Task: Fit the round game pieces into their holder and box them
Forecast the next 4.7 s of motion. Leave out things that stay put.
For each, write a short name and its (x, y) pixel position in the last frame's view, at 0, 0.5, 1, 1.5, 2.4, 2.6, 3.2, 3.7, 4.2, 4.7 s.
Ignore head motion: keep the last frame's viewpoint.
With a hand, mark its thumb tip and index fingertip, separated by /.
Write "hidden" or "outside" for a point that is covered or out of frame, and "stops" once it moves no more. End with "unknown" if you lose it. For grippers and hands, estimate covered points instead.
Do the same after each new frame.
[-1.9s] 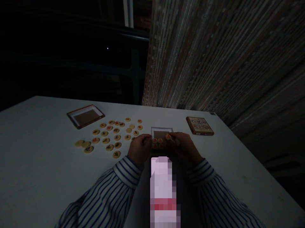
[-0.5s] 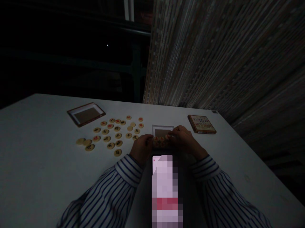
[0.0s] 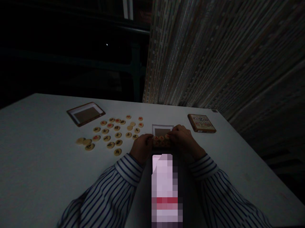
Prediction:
right hand: (170, 137)/(168, 135) (170, 137)/(168, 136) (170, 139)/(168, 137) (170, 139)/(168, 137) (175, 134)/(173, 133) (179, 135)/(177, 134) (176, 136)/(174, 134) (176, 136)/(174, 134) (176, 137)/(174, 134) (179, 134)/(176, 133)

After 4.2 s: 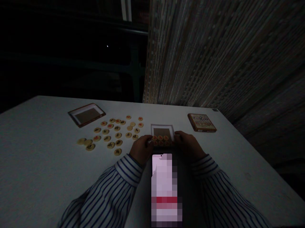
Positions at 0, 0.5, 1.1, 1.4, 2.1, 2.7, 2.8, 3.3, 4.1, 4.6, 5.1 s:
round wooden game piece with red character: (141, 125) (141, 125) (141, 125) (141, 125) (141, 125) (142, 125) (142, 125) (142, 125) (144, 116) (146, 112) (153, 115)
left hand: (152, 142)/(153, 137) (151, 141)/(152, 137) (152, 139)/(152, 141) (143, 116)/(144, 118) (141, 121)/(138, 124) (143, 124)/(138, 124) (142, 124)/(138, 124) (142, 125)/(138, 126) (145, 116)/(143, 114) (148, 114)/(147, 111) (154, 118)/(153, 114)
right hand: (176, 136)/(174, 133) (178, 133)/(176, 133) (178, 133)/(176, 135) (178, 132)/(175, 133) (166, 111)/(163, 111) (162, 116)/(160, 115) (162, 116)/(160, 115) (162, 116)/(160, 114) (162, 116)/(160, 114) (173, 124)/(170, 121) (176, 131)/(173, 128)

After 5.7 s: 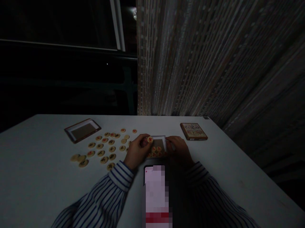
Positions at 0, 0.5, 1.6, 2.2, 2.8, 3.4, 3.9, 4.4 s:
round wooden game piece with red character: (150, 139) (153, 145) (156, 146) (158, 146) (164, 143) (165, 145) stops
left hand: (151, 142)/(150, 137) (153, 147)/(154, 141) (155, 148)/(157, 143) (152, 147)/(155, 144) (144, 144)/(145, 142) (144, 147)/(147, 143) stops
right hand: (168, 142)/(165, 140) (162, 147)/(159, 145) (159, 149)/(155, 145) (159, 150)/(159, 145) (164, 146)/(164, 141) (166, 148)/(165, 143) stops

